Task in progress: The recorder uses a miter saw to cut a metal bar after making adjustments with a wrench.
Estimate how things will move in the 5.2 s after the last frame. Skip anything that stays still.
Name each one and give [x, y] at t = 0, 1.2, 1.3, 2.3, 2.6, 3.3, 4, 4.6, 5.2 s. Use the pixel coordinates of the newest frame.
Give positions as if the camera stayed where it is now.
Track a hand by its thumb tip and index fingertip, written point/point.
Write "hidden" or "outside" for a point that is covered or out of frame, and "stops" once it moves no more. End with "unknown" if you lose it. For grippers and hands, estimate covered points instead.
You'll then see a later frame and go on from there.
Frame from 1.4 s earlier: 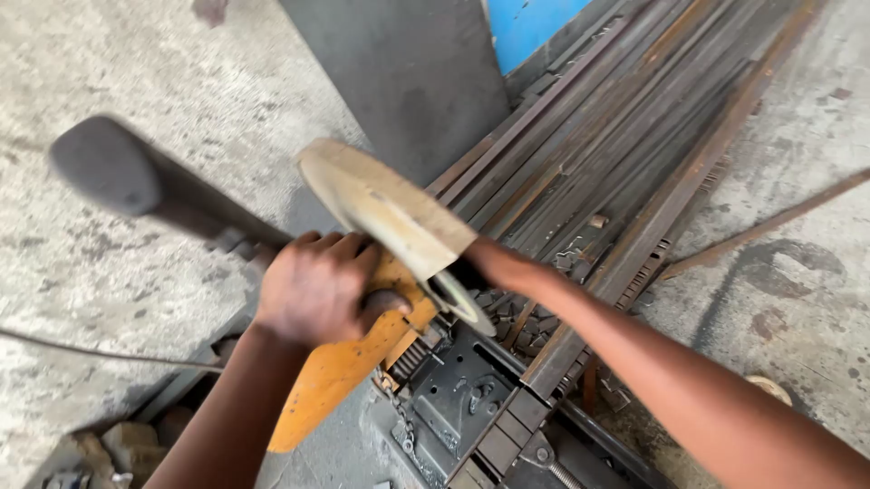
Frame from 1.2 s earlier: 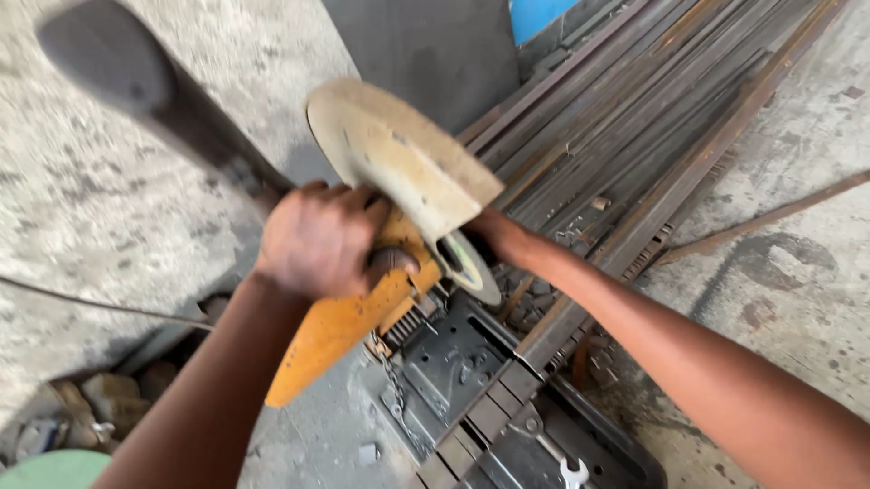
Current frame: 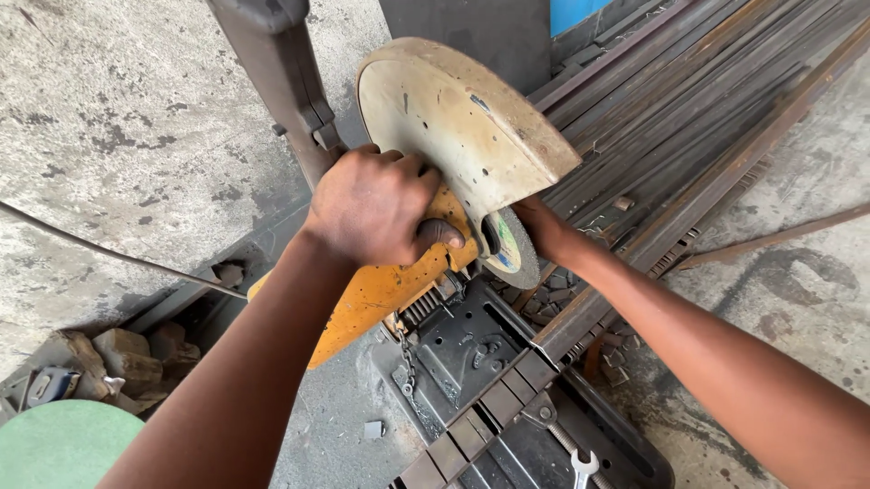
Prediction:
silver open-ended wrench: [583, 471] [564, 396] [568, 317] [515, 237] [520, 240] [497, 258] [502, 245] [495, 254] hidden
orange miter saw with beige blade guard: [421, 258] [441, 250] [450, 245] [467, 245] [459, 248] [461, 239] [469, 236] [440, 245] [442, 230]
left hand: [463, 248]/[411, 191] [439, 227]/[418, 184] [446, 226]/[424, 186] [487, 229]/[445, 204] [482, 237]/[433, 211] [484, 229]/[433, 209] [487, 229]/[438, 203] [450, 244]/[430, 178] [461, 224]/[415, 166]
right hand: [500, 201]/[480, 190] [595, 413]/[576, 400] [592, 358]/[575, 340] [515, 259]/[499, 237] [541, 274]/[528, 250] [512, 276]/[497, 257] [510, 249]/[491, 235] [502, 254]/[500, 281] [500, 233]/[498, 274]

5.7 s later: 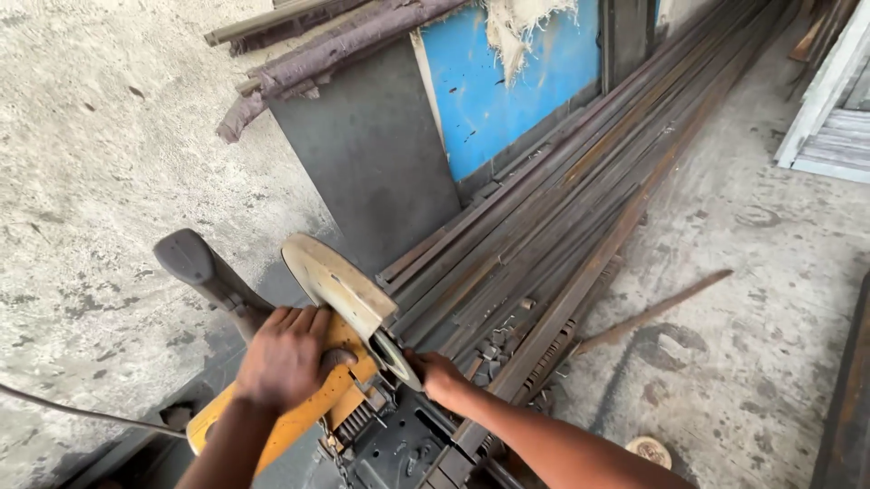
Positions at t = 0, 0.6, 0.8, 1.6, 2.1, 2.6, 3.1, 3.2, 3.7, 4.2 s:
orange miter saw with beige blade guard: [337, 356] [343, 360] [342, 358] [353, 353] stops
right hand: [407, 348]/[399, 375] [411, 349]/[426, 391] [426, 356]/[437, 399] [409, 341]/[410, 375] [408, 337]/[410, 373] [409, 344]/[407, 379] [413, 346]/[417, 382] [413, 348]/[415, 383] [413, 347]/[416, 384] [407, 342]/[410, 381]

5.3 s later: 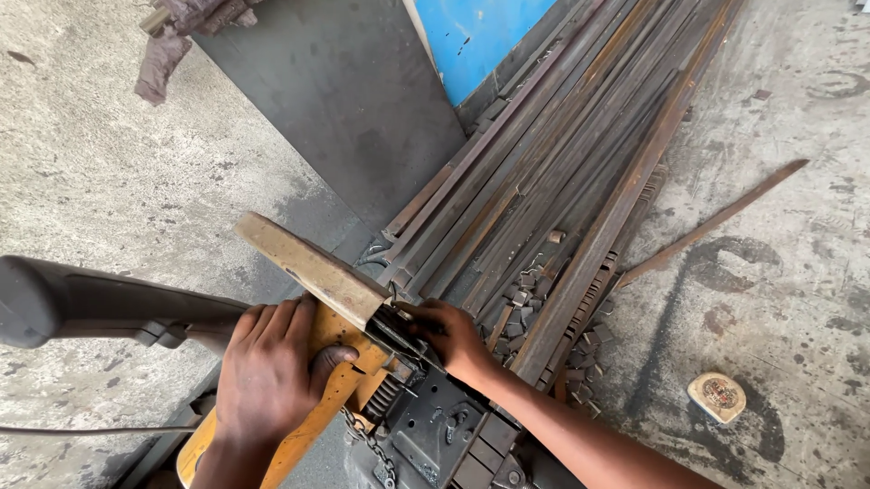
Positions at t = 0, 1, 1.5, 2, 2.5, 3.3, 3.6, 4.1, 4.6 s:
silver open-ended wrench: [413, 333] [420, 342] [423, 346] [425, 339] [426, 345] [415, 325] [413, 327] [404, 314] [406, 317]
left hand: [358, 345]/[309, 309] [359, 343]/[309, 308] [362, 345]/[307, 308] [333, 342]/[311, 302] [335, 356]/[309, 315] [350, 354]/[322, 304] [342, 355]/[321, 300] [341, 353]/[324, 306] [331, 360]/[327, 302]
right hand: [411, 332]/[399, 314] [411, 333]/[400, 319] [411, 331]/[397, 315] [410, 325]/[396, 307] [407, 328]/[393, 309] [412, 335]/[404, 339] [421, 336]/[409, 332] [405, 321]/[399, 308] [410, 321]/[393, 307]

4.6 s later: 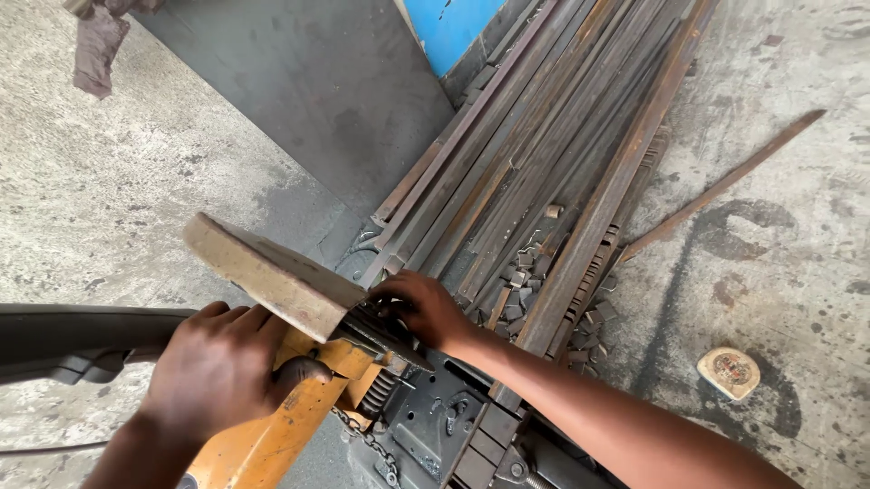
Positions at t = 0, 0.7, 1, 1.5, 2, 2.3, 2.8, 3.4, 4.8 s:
left hand: [299, 367]/[293, 302] [278, 337]/[286, 303] [286, 351]/[269, 299] [263, 337]/[281, 316] [286, 344]/[287, 306] [273, 338]/[291, 308] [265, 344]/[294, 314] [299, 350]/[303, 309] [307, 359]/[290, 314]
right hand: [390, 314]/[370, 300] [385, 319]/[376, 308] [384, 319]/[375, 307] [387, 320]/[378, 312] [388, 323]/[375, 319] [387, 325]/[377, 324] [384, 321]/[377, 321] [394, 324]/[382, 321] [386, 320]/[381, 307]

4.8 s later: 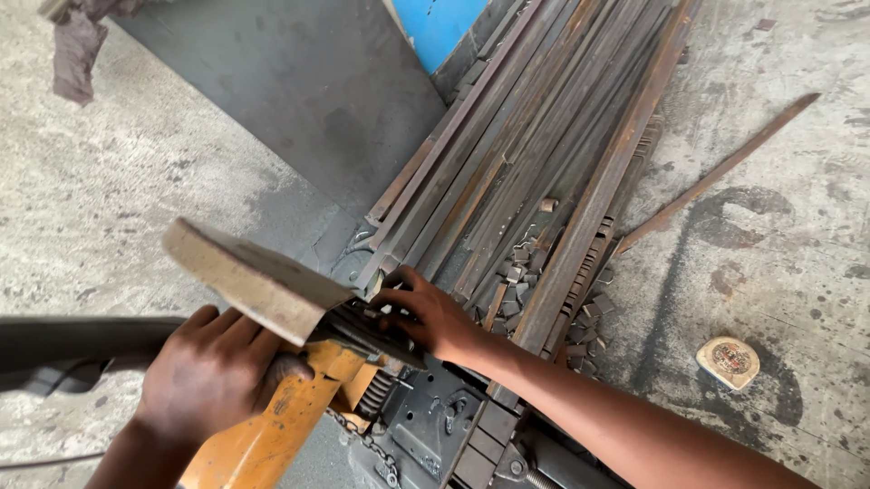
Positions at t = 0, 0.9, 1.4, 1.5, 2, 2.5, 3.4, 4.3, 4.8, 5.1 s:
silver open-ended wrench: [381, 314] [396, 336] [395, 332] [395, 331] [391, 330] [388, 322] [391, 322] [399, 364] [406, 373] [400, 371]
left hand: [302, 369]/[284, 325] [293, 363]/[285, 338] [306, 384]/[299, 339] [292, 391]/[283, 339] [284, 379]/[291, 321] [281, 362]/[287, 321] [313, 366]/[303, 386] [298, 359]/[289, 373] [301, 367]/[298, 376] [305, 370]/[302, 377]
right hand: [381, 326]/[375, 313] [384, 325]/[368, 309] [379, 324]/[368, 311] [382, 323]/[370, 313] [385, 325]/[371, 314] [383, 323]/[375, 309] [385, 322]/[382, 314] [394, 361]/[412, 358] [402, 365]/[407, 360] [401, 365]/[397, 350]

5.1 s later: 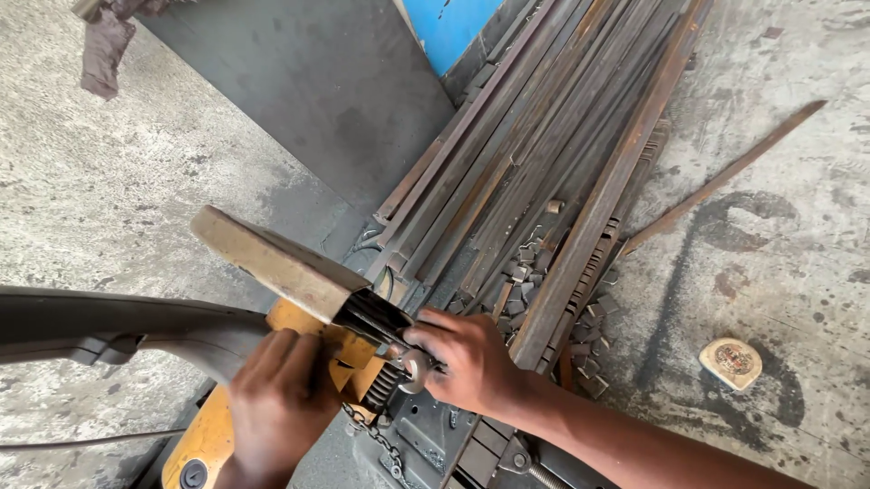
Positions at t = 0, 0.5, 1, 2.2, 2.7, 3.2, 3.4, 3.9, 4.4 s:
silver open-ended wrench: [408, 359] [404, 359] [402, 367] [529, 344] [400, 314] [387, 307] [394, 314] [397, 318] [419, 310]
orange miter saw with beige blade guard: [315, 342] [308, 339] [307, 354] [308, 353] [308, 348] [309, 348] [304, 340] [297, 352] [312, 338]
left hand: [318, 353]/[315, 359] [304, 347]/[311, 331] [311, 344]/[297, 309] [288, 336]/[296, 315] [281, 340]/[284, 325] [287, 340]/[283, 321] [277, 327]/[275, 311] [291, 343]/[265, 308] [262, 337]/[283, 295]
right hand: [410, 353]/[406, 338] [413, 355]/[402, 344] [409, 361]/[400, 351] [517, 326]/[515, 309] [419, 332]/[399, 310] [406, 329]/[388, 311] [405, 321]/[399, 332] [409, 318]/[441, 352] [433, 306]/[450, 312]

